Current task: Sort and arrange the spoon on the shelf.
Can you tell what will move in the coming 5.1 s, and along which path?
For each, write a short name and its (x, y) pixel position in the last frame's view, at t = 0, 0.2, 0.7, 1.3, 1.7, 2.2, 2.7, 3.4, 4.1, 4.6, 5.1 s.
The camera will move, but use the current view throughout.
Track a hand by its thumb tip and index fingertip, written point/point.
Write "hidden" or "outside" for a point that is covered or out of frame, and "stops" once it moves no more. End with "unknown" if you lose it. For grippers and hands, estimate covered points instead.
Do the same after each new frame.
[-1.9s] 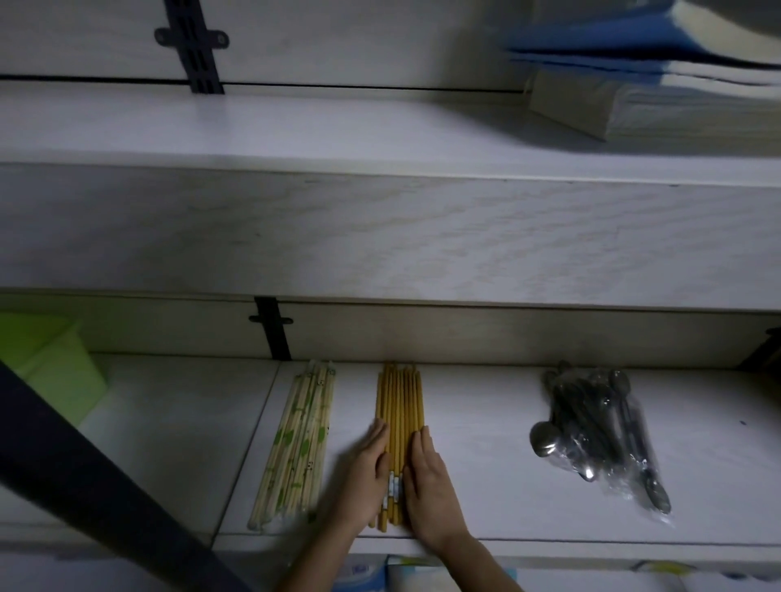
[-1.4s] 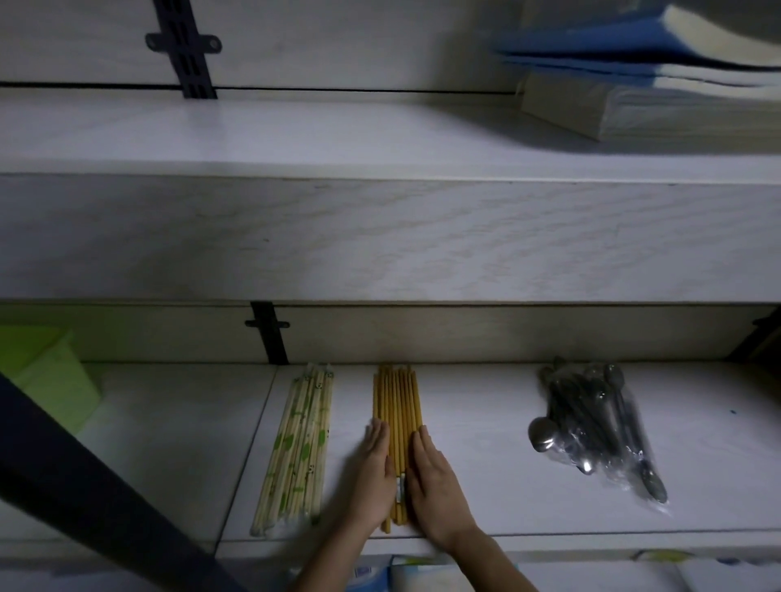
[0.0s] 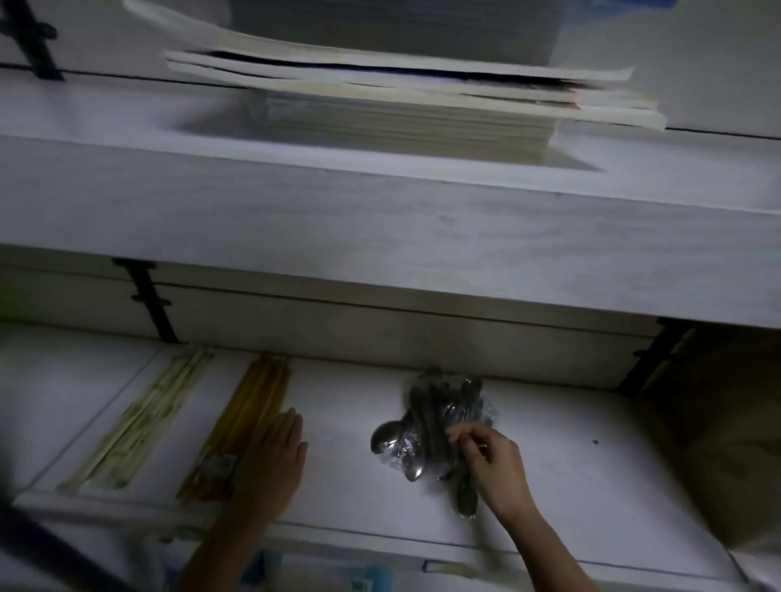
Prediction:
metal spoon: (408, 420) (408, 420) (408, 420) (402, 423) (337, 405) (284, 472) (323, 455) (345, 445) (340, 443) (334, 437) (320, 448)
metal spoon: hidden hidden hidden hidden (404, 420) (385, 441) (359, 429) (346, 446) hidden hidden hidden
left hand: (298, 451)/(282, 440) (265, 479)/(278, 437) (318, 454)/(327, 425) (389, 437)/(398, 422) (317, 362)/(319, 361) (283, 419)/(292, 414) (324, 401)/(340, 396) (335, 382)/(360, 386) (327, 401)/(344, 397) (325, 390)/(338, 387) (304, 393)/(317, 395)
right hand: (466, 439)/(447, 440) (458, 433)/(441, 437) (433, 424)/(414, 420) (420, 433)/(408, 431) (419, 410)/(407, 405) (391, 432)/(380, 430) (343, 373)/(355, 369) (345, 425)/(353, 438) (343, 444)/(342, 472) (345, 445)/(340, 475) (386, 399)/(388, 412)

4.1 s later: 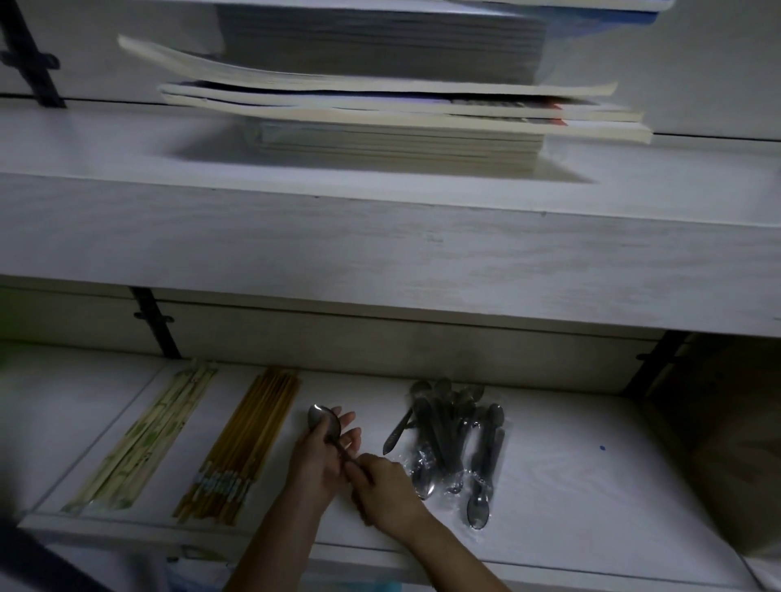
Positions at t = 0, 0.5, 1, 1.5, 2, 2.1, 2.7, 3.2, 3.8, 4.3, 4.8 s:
metal spoon: (344, 456) (336, 449) (322, 459) (319, 466) (340, 464) (344, 463) (361, 453) (365, 450) (362, 461) stops
metal spoon: (405, 419) (405, 419) (405, 419) (411, 400) (407, 403) (406, 400) (368, 445) hidden hidden hidden hidden
pile of wrapped dark plastic spoons: (459, 447) (459, 447) (459, 447) (459, 447) (459, 447) (459, 447) (459, 447) (459, 447) (459, 447) (496, 450) (504, 453)
left hand: (330, 414)/(347, 410) (327, 403)/(340, 399) (306, 406)/(320, 408) (307, 412)/(321, 413) (328, 413)/(342, 414) (333, 413)/(350, 413) (348, 414)/(366, 408) (346, 403)/(365, 403) (343, 404)/(362, 406) (348, 406)/(368, 409) (350, 407)/(370, 412)
right hand: (346, 458)/(346, 486) (348, 458)/(344, 490) (389, 411)/(392, 423) (414, 417)/(416, 406) (414, 416)/(415, 422) (414, 422)/(413, 419) (375, 487)/(384, 497) (375, 459)/(377, 478) (406, 459)/(399, 453) (497, 457)/(499, 430) (406, 447)/(426, 425)

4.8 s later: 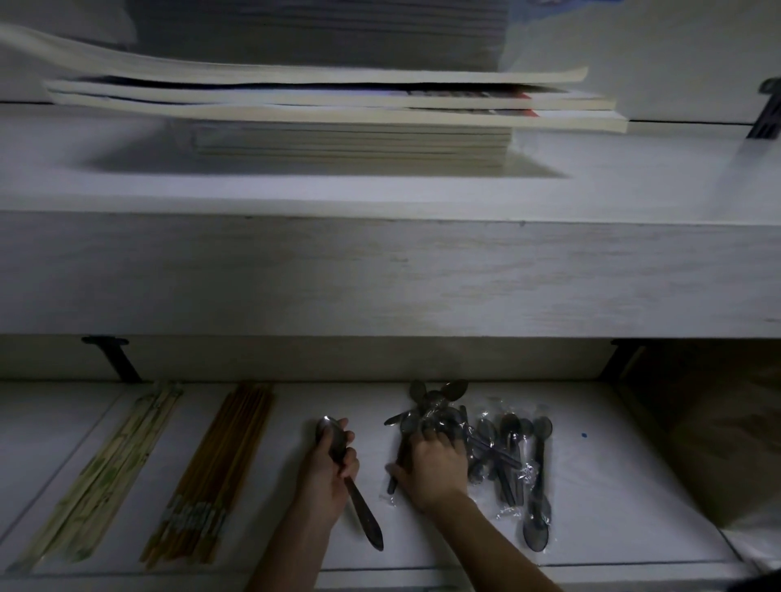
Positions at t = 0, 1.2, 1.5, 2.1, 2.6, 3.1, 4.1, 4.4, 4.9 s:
metal spoon: (349, 482) (358, 491) (356, 493) (344, 496) (376, 496) (386, 498) (338, 482) (334, 482) (344, 493)
metal spoon: hidden (428, 458) (405, 460) (407, 461) (389, 481) (387, 497) hidden hidden hidden
pile of wrapped dark plastic spoons: (491, 458) (505, 459) (505, 459) (505, 459) (505, 459) (505, 459) (505, 459) (505, 459) (513, 466)
left hand: (328, 420)/(350, 424) (338, 429)/(359, 432) (338, 432)/(359, 434) (324, 432)/(346, 436) (376, 428)/(400, 428) (376, 422)/(404, 430) (328, 421)/(344, 424) (325, 421)/(339, 425) (340, 431)/(352, 435)
right hand: (390, 456)/(409, 430) (430, 493)/(455, 469) (439, 487)/(445, 463) (442, 460)/(439, 452) (396, 422)/(401, 411) (383, 424)/(384, 422) (389, 422)/(379, 390) (382, 447)/(380, 424) (435, 446)/(437, 448)

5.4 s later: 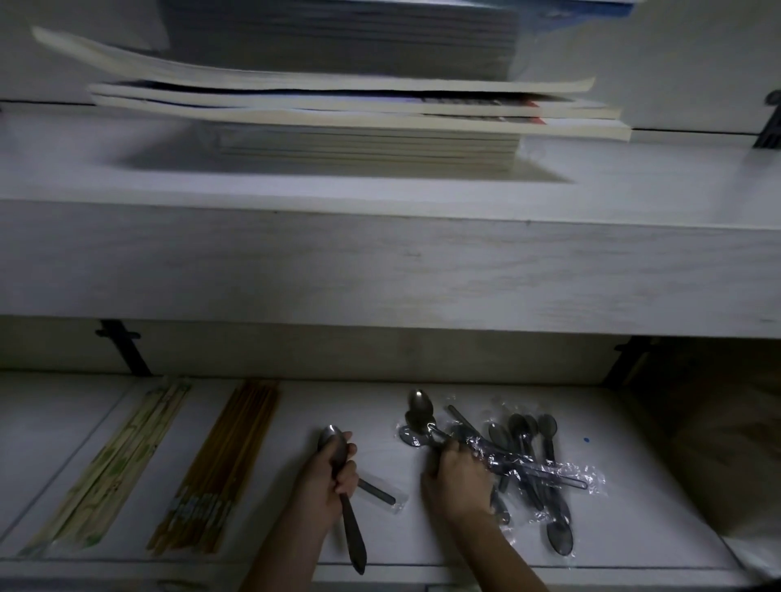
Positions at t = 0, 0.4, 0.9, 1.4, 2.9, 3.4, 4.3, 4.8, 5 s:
metal spoon: (345, 498) (345, 501) (348, 499) (363, 496) (342, 485) (346, 487) (359, 485) (364, 487) (352, 489)
metal spoon: hidden hidden hidden (400, 432) (412, 428) (402, 442) (360, 486) hidden hidden
left hand: (339, 434)/(354, 441) (339, 435)/(355, 443) (342, 433)/(358, 441) (355, 431)/(370, 436) (324, 423)/(341, 421) (328, 424)/(346, 423) (339, 422)/(358, 424) (351, 425)/(368, 420) (335, 429)/(352, 425)
right hand: (435, 457)/(446, 444) (437, 463)/(445, 433) (444, 455)/(451, 436) (427, 466)/(417, 457) (421, 445)/(434, 440) (428, 454)/(425, 446) (404, 526)/(374, 503) (358, 513)/(349, 522) (413, 448)/(400, 462)

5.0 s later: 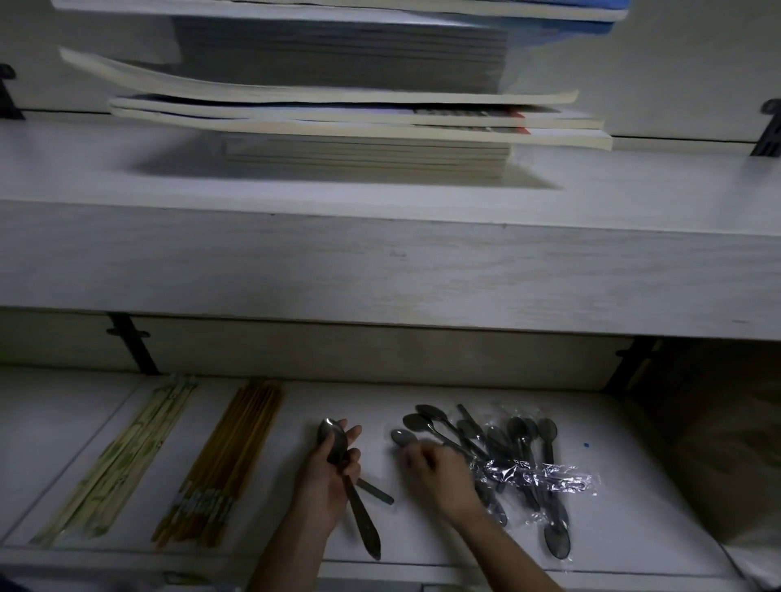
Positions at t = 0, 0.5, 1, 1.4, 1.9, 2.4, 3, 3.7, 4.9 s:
metal spoon: (350, 488) (334, 489) (363, 484) (375, 481) (372, 477) (356, 478) (370, 480) (382, 473) (385, 475)
metal spoon: (444, 438) (437, 425) (376, 467) (377, 480) hidden hidden hidden hidden hidden
metal spoon: (463, 436) (463, 436) (463, 436) (463, 436) (463, 436) (459, 435) (431, 408) (385, 472) hidden
left hand: (335, 429)/(351, 425) (321, 430)/(336, 425) (349, 420)/(375, 422) (363, 425)/(378, 420) (357, 425)/(369, 422) (335, 422)/(348, 419) (355, 426)/(367, 422) (368, 420)/(393, 427) (365, 426)/(377, 427)
right hand: (411, 449)/(398, 462) (455, 428)/(444, 414) (368, 457)/(372, 463) (376, 460)/(373, 466) (376, 478)/(379, 492) (464, 425)/(461, 424) (433, 406)/(423, 414) (396, 457)/(392, 467) (532, 472)/(542, 443)

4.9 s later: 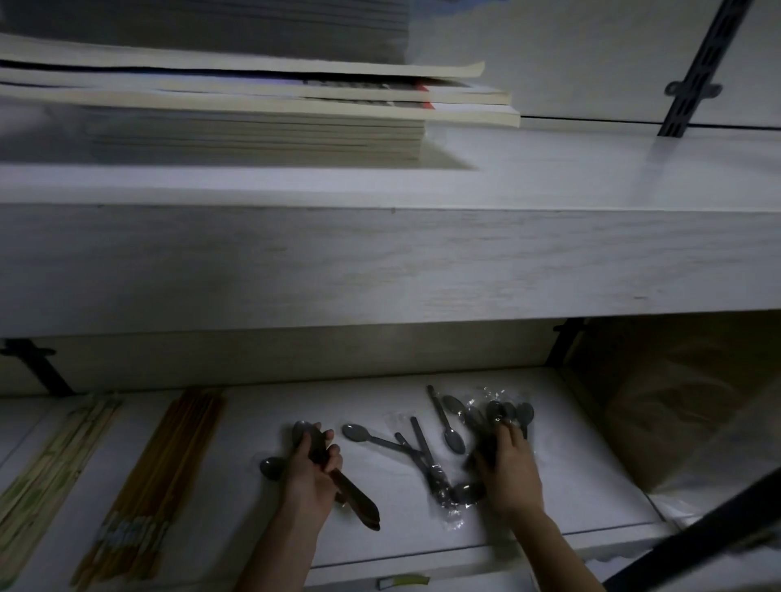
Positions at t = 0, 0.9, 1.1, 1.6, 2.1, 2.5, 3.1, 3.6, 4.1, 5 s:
metal spoon: (334, 475) (340, 475) (339, 476) (337, 478) (338, 479) (328, 480) (306, 489) (258, 505) (315, 492) (318, 472)
wrapped dark plastic spoon: (319, 489) (319, 489) (319, 489) (319, 489) (319, 489) (319, 489) (319, 489) (349, 456) (433, 452) (436, 451)
pile of wrapped dark plastic spoons: (478, 449) (464, 455) (464, 457) (457, 452) (457, 449) (451, 445) (468, 444) (454, 444) (503, 445) (495, 445)
left hand: (311, 427)/(324, 427) (317, 425)/(333, 425) (316, 427)/(334, 426) (315, 428)/(332, 427) (313, 428)/(332, 430) (304, 431)/(321, 429) (280, 437)/(295, 438) (234, 452)/(248, 451) (305, 429)/(320, 432) (306, 469)/(315, 468)
right hand: (480, 451)/(489, 422) (439, 429)/(431, 426) (475, 439)/(499, 424) (500, 436)/(501, 421) (499, 443)/(502, 441) (441, 432)/(476, 405) (363, 438)/(380, 393) (353, 457)/(343, 417) (409, 437)/(419, 426) (312, 472)/(313, 491)

